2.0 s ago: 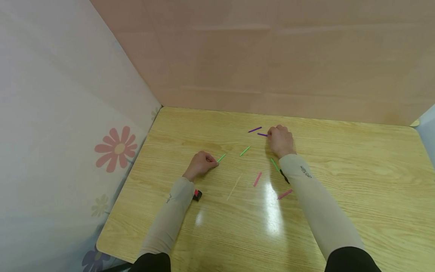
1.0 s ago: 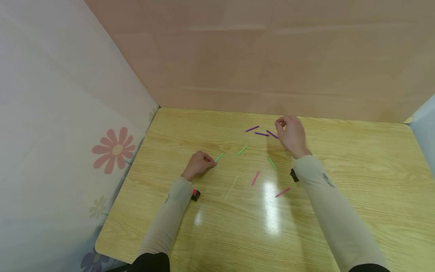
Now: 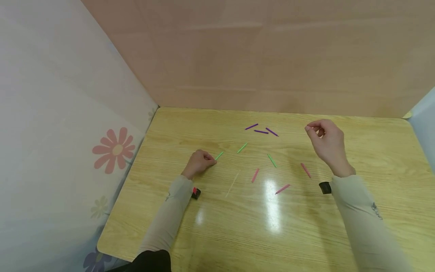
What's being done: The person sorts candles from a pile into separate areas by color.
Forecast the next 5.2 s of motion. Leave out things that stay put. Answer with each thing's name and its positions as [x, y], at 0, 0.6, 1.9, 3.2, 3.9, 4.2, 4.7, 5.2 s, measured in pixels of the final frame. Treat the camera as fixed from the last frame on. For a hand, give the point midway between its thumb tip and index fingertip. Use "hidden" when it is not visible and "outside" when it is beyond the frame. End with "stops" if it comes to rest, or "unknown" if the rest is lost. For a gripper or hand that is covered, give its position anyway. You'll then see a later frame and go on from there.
pink candle: [306, 170] [306, 170] [306, 170] [302, 170] [303, 171] [309, 170] [319, 169] [321, 168]
right hand: [314, 128] [335, 149] [316, 175] [313, 180] [314, 180] [319, 179] [331, 178] [333, 179]

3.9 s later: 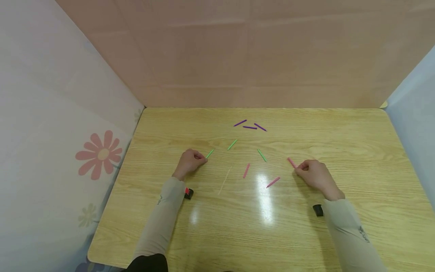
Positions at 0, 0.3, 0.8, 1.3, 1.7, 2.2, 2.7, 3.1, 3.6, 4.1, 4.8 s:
pink candle: [292, 163] [297, 163] [307, 161] stops
right hand: [302, 172] [307, 170] [318, 169] [320, 169] [319, 169] [320, 169] [319, 169] [320, 170] [317, 166] [294, 174] [283, 181]

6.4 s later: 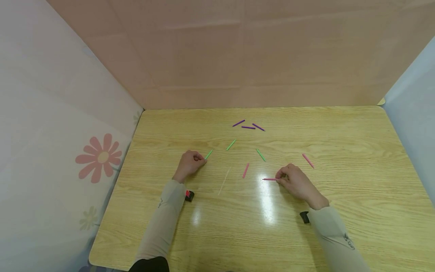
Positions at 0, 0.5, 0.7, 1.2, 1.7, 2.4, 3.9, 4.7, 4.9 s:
pink candle: [270, 179] [274, 177] [278, 176] [295, 167] [301, 164] stops
right hand: [282, 182] [285, 180] [289, 179] [307, 172] [314, 169] [314, 169] [314, 167] [304, 161] [299, 160]

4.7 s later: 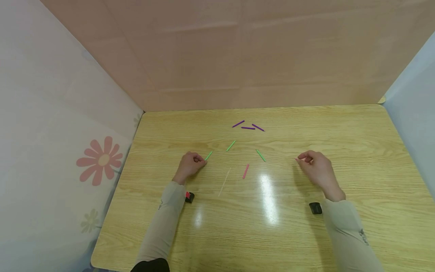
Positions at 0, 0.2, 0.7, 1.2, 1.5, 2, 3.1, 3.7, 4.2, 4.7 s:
pink candle: [246, 172] [246, 172] [246, 172] [246, 172] [246, 172] [245, 173] [243, 171] [243, 172] [246, 172] [257, 167]
right hand: [304, 160] [299, 160] [274, 166] [257, 169] [252, 170] [251, 170] [252, 171] [252, 172] [255, 172] [268, 170]

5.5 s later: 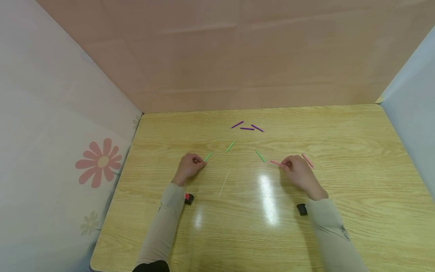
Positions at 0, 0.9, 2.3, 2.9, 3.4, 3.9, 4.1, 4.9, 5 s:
pink candle: [277, 163] [292, 164] [293, 167] stops
right hand: [288, 167] [304, 169] [306, 171] [308, 170] [305, 165] [297, 158] [291, 157] [271, 160] [270, 160]

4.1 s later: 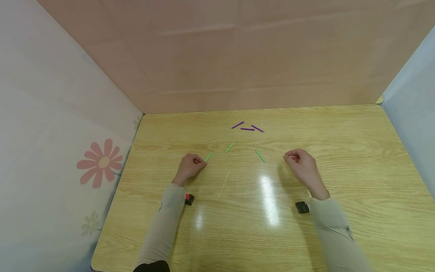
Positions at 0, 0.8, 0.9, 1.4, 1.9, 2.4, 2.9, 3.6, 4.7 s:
right hand: [291, 157] [271, 160] [270, 160] [269, 160] [269, 161] [269, 162] stops

